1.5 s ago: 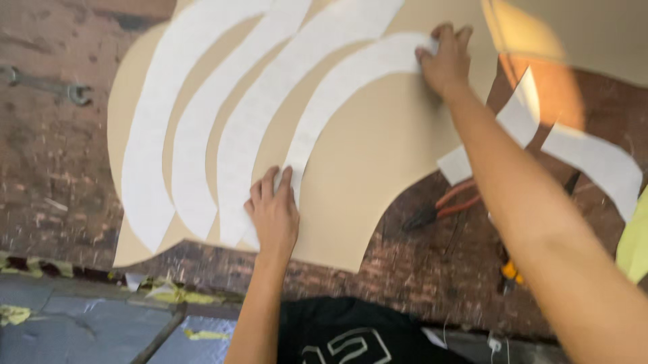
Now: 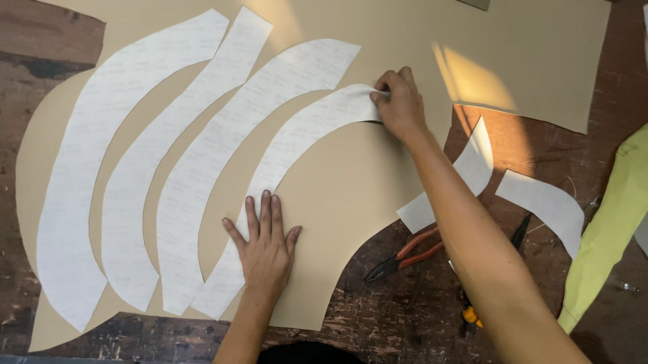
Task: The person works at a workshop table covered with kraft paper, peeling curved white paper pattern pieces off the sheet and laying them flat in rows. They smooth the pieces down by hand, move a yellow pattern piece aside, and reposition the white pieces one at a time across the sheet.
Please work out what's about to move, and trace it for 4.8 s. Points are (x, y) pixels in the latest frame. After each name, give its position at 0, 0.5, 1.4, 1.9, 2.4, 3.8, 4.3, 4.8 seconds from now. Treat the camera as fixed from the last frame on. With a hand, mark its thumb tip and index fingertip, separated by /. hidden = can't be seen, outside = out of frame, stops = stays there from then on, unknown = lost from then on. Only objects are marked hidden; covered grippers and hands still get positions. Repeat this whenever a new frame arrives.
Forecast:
long narrow curved white pattern piece: (281, 152) (275, 170) (260, 190) (261, 188) (269, 177) (285, 183) stops
left hand: (298, 227)/(272, 197) (302, 225)/(275, 195) (202, 309)/(187, 299) (202, 300)/(190, 294) (240, 296)/(228, 275) (260, 247)/(285, 212) unknown
right hand: (375, 96)/(381, 90) (332, 129)/(336, 104) (381, 91)/(396, 72) (382, 87)/(389, 83) (387, 93)/(395, 74) (280, 298)/(283, 276) (311, 259)/(322, 247) (408, 232)/(441, 243)

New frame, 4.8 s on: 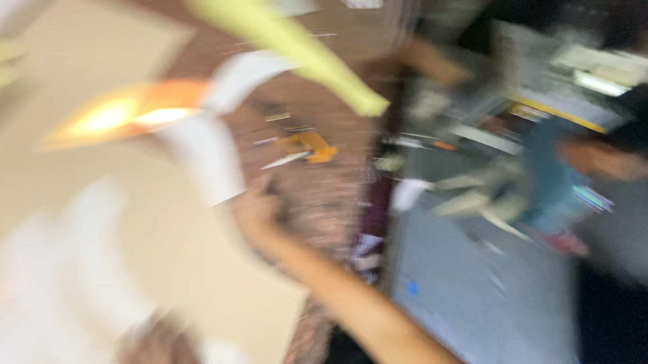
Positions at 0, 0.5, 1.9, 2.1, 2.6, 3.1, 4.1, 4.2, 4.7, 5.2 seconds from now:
short curved white pattern piece: (211, 154) (199, 144) (213, 303) (217, 311) (222, 310) stops
right hand: (238, 199)/(254, 172) (212, 194)/(227, 166) (267, 355)/(251, 346) (269, 359)/(253, 348) (277, 344)/(277, 320) (266, 346)/(271, 318) (299, 342)/(297, 329) (322, 337)/(322, 328) (355, 313)/(356, 310) (328, 193)/(333, 202)

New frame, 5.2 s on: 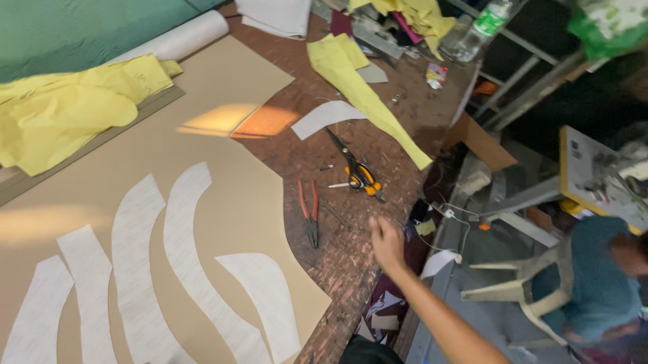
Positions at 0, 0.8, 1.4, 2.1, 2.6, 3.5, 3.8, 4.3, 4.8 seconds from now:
short curved white pattern piece: (324, 115) (313, 128) (286, 141) (248, 197) (242, 208) stops
left hand: (212, 347)/(208, 338) (246, 341)/(235, 333) (275, 248)/(252, 244) (249, 239)/(235, 234) (234, 275)/(221, 271) outside outside unknown
right hand: (371, 222)/(373, 231) (318, 130)/(315, 118) (274, 127)/(271, 125) (251, 185)/(252, 179) (275, 182)/(272, 179) (286, 302)/(278, 300) (279, 362)/(272, 360) (212, 315)/(201, 314) (143, 187)/(138, 175)

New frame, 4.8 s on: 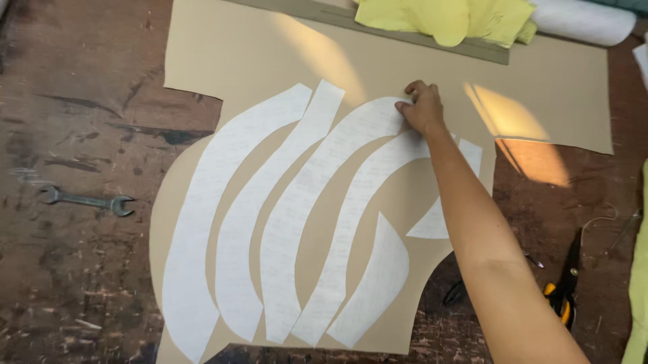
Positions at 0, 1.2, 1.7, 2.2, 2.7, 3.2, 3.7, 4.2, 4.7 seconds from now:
long wide curved white pattern piece: (299, 197) (297, 201) (306, 178) (303, 185) (305, 185) (300, 194) (296, 201) (304, 189) (304, 189)
right hand: (397, 103)/(405, 90) (403, 101)/(407, 96) (401, 102)/(405, 100) (405, 98)/(412, 91) (365, 126)/(364, 105) (396, 108)/(400, 103) (383, 114)/(382, 100) (337, 151)/(339, 126) (343, 168)/(347, 141)

